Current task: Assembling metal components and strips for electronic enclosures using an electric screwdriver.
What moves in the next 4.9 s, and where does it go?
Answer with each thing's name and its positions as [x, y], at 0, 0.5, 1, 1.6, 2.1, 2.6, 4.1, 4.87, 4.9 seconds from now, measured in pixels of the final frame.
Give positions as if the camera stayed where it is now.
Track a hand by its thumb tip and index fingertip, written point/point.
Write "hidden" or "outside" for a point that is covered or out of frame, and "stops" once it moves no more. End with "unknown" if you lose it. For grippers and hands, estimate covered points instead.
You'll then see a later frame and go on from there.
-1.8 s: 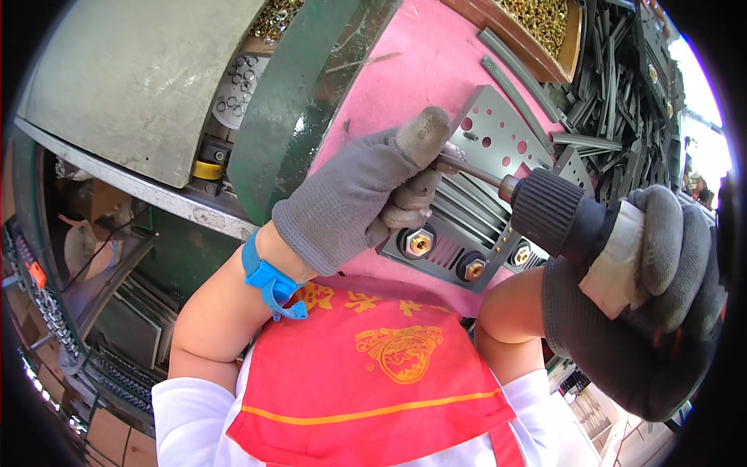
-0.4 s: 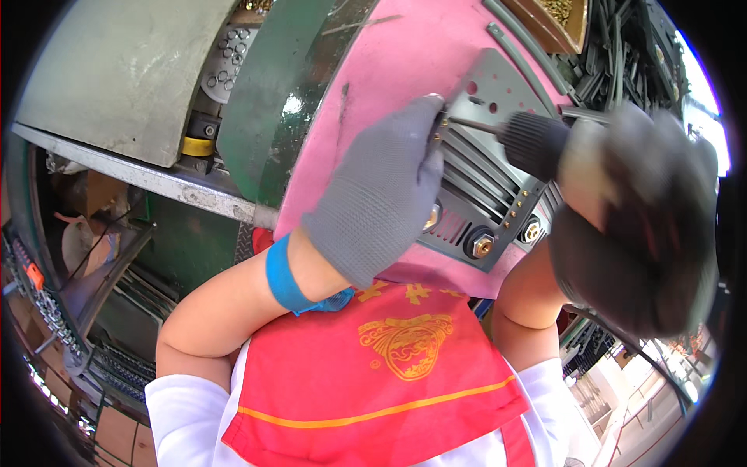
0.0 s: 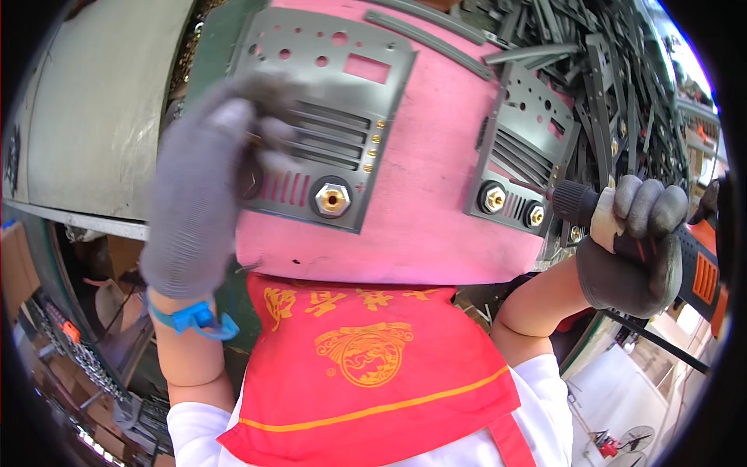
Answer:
orange and black electric screwdriver: [636, 233] [624, 263] [620, 243] [619, 214] [599, 201] [580, 190] [615, 210] [595, 181] [595, 181]
grey vented metal panel with brass screws: [525, 149] [525, 149] [525, 149] [513, 159] [514, 164] [517, 167] [532, 167] [517, 171] [517, 172]
small brass screw: hidden hidden hidden [506, 166] [487, 162] [477, 171] hidden [474, 170] [474, 170]
left hand: [247, 98]/[279, 77] [505, 144]/[504, 169] [488, 134]/[501, 187] [465, 190]/[459, 138] [462, 193]/[463, 144] [467, 186]/[463, 159] [472, 117]/[499, 163] [466, 180]/[469, 145] [465, 180]/[468, 146]
right hand: [668, 249]/[656, 226] [672, 329]/[672, 314] [662, 340]/[671, 304] [671, 285]/[665, 240] [652, 262]/[649, 231] [630, 200]/[620, 188] [660, 269]/[672, 265] [649, 242]/[653, 227] [648, 241]/[650, 225]

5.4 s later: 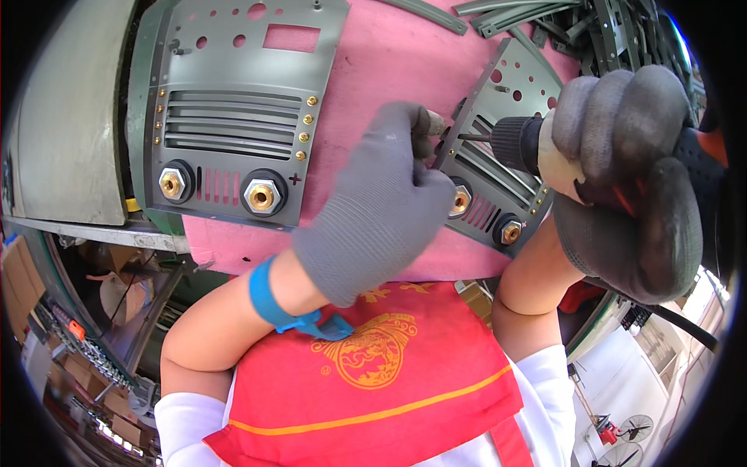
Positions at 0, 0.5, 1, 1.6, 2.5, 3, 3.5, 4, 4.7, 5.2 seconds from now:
orange and black electric screwdriver: [584, 154] [647, 221] [621, 229] [614, 232] [615, 164] [592, 146] [594, 155] [628, 222] [604, 150] [598, 141]
grey vented metal panel with brass screws: [504, 146] [526, 137] [526, 137] [526, 137] [503, 147] [507, 147] [503, 148] [503, 148] [511, 149] [512, 146]
small brass screw: hidden [425, 166] [456, 182] [455, 179] hidden hidden hidden [461, 134] [494, 105] [478, 91]
left hand: [434, 160]/[433, 119] [437, 101]/[469, 122] [453, 103]/[503, 121] [427, 107]/[489, 105] [444, 155]/[446, 106] [448, 151]/[453, 110] [421, 117]/[437, 99] [460, 89]/[466, 107] [459, 152]/[458, 90] [454, 144]/[459, 90]
right hand: [663, 206]/[637, 186] [687, 359]/[691, 303] [654, 400]/[674, 347] [669, 372]/[684, 337] [684, 236]/[688, 198] [692, 219]/[682, 173] [674, 236]/[654, 199] [635, 210]/[656, 252] [563, 156]/[567, 117] [676, 155]/[650, 122]

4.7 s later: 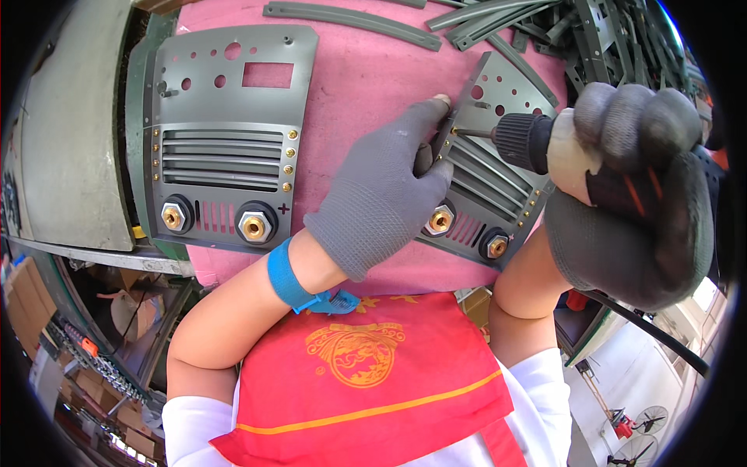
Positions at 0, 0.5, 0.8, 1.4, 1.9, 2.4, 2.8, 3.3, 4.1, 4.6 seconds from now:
orange and black electric screwdriver: [584, 158] [579, 148] [572, 141] [669, 216] [692, 245] hidden hidden hidden hidden hidden
grey vented metal panel with brass screws: [493, 161] [493, 157] [489, 160] [496, 154] [230, 135] [221, 117] hidden hidden hidden hidden
curved grey strip: outside outside outside outside outside outside outside outside [303, 25] [277, 159]
curved grey strip: [353, 20] [353, 20] [353, 20] [353, 20] [353, 20] [353, 20] [353, 20] [353, 20] [360, 35] [298, 178]
small brass screw: [454, 131] [433, 122] [435, 125] hidden hidden hidden hidden hidden hidden hidden
left hand: [441, 168]/[438, 105] [437, 160]/[439, 105] [435, 160]/[437, 109] [427, 164]/[427, 118] [152, 164]/[150, 115] [166, 165]/[170, 138] unknown
right hand: [530, 174]/[530, 136] [652, 168]/[619, 135] [634, 159]/[604, 120] unknown

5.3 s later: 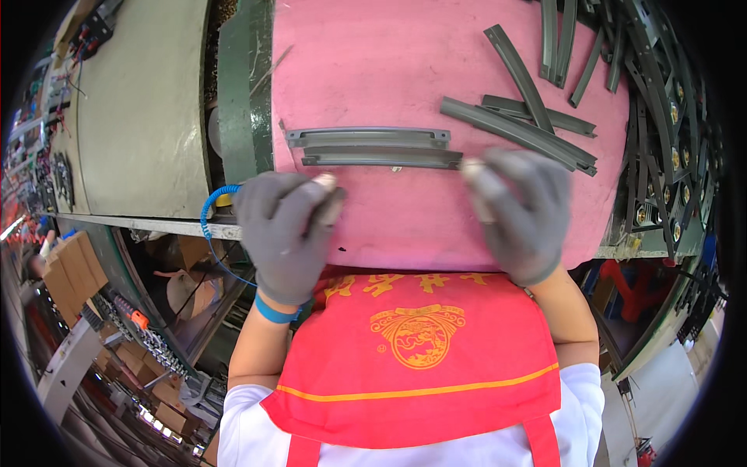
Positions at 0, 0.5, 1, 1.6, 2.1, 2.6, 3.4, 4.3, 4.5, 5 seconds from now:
curved grey strip: [368, 137] [368, 137] [385, 109] [377, 101] [362, 89] [371, 94] stops
curved grey strip: [381, 158] [381, 131] [440, 199] [440, 199] [440, 199] [440, 199] [440, 199] [551, 190] [538, 192] [505, 186]
curved grey strip: [519, 77] [519, 77] [519, 77] [519, 77] [519, 77] [519, 77] [535, 92] [549, 153] [541, 151] [504, 160]
curved grey strip: [539, 114] [539, 114] [539, 114] [539, 114] [539, 114] [539, 114] [526, 108] [537, 172] [515, 174] [502, 182]
curved grey strip: [511, 131] [511, 131] [505, 125] [482, 120] [500, 171] [341, 122] [357, 117] stops
curved grey strip: hidden hidden hidden [541, 127] [544, 124] [543, 125] [539, 149] stops
curved grey strip: hidden hidden hidden [535, 141] [540, 141] [535, 140] [518, 169] stops
left hand: [336, 199]/[326, 175] [387, 164]/[385, 152] [375, 143]/[377, 123] [395, 111]/[391, 76] [339, 89]/[329, 69] [310, 134]/[311, 108] [491, 100]/[504, 60] [516, 212]/[538, 196] [486, 209]/[520, 173] [481, 207]/[513, 182]
right hand: [479, 189]/[472, 162] [459, 156]/[452, 137] [557, 164]/[570, 137] [579, 161]/[590, 141] [555, 177]/[558, 163] [558, 170]/[563, 154] [595, 148]/[595, 119] [509, 248]/[502, 233] [610, 187]/[608, 160] [585, 90]/[584, 67]

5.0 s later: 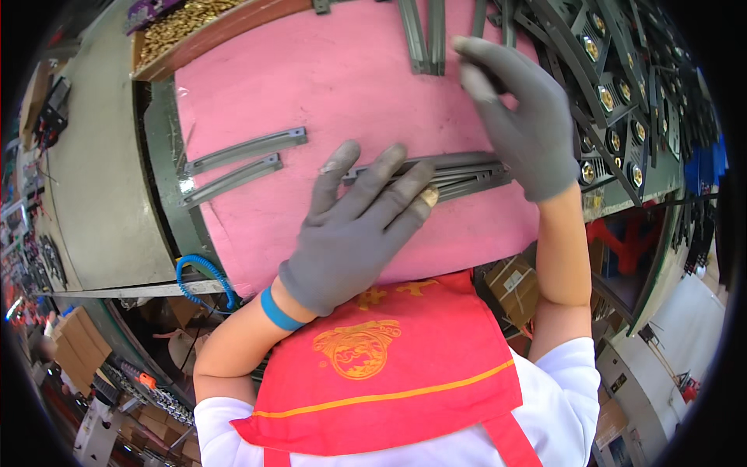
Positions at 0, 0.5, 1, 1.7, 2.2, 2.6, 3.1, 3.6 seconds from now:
curved grey strip: [432, 162] [432, 162] [434, 166] [446, 144] [426, 131] [443, 127] [445, 139] [422, 124]
curved grey strip: [455, 179] [455, 179] [455, 179] [294, 233] [289, 211] [246, 220] stops
curved grey strip: [412, 35] [351, 69] [288, 78] stops
left hand: [398, 219]/[420, 186] [275, 197]/[246, 151] [362, 238]/[373, 221] [255, 247]/[238, 230] [276, 195]/[251, 149] [365, 152]/[371, 126] [365, 146]/[387, 118] [383, 152]/[398, 134]
right hand: [470, 68]/[465, 44] [344, 90]/[336, 50] [448, 145]/[436, 132] [477, 154]/[466, 123] [504, 135]/[485, 119] [511, 129]/[500, 110] [522, 163]/[511, 136] [487, 130]/[474, 106]

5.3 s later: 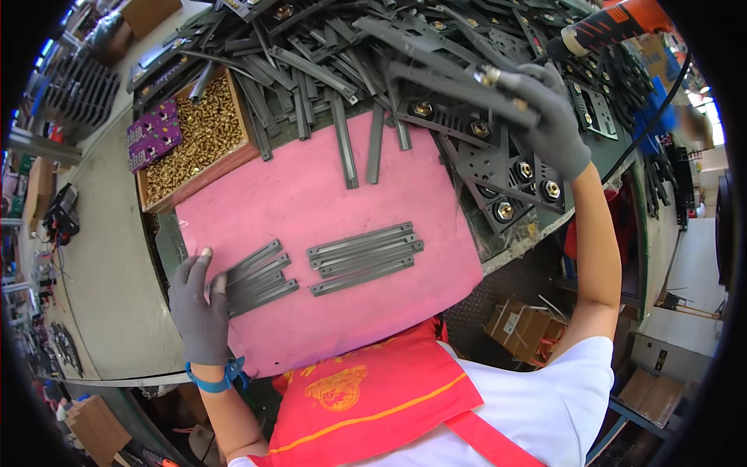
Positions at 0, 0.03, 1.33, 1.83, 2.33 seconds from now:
grey metal panel with two sockets: [465, 96] [466, 83] [245, 283] stops
grey metal panel with two sockets: hidden hidden [371, 206] [374, 229] [372, 238]
left hand: [217, 276]/[210, 255] [217, 273]/[209, 250] [179, 255]/[182, 247] [203, 191]/[194, 171] [240, 104]/[224, 104]
right hand: [514, 110]/[496, 74] [518, 102]/[503, 65] [377, 253]/[348, 229] [375, 309]/[350, 268] [613, 106]/[607, 91]

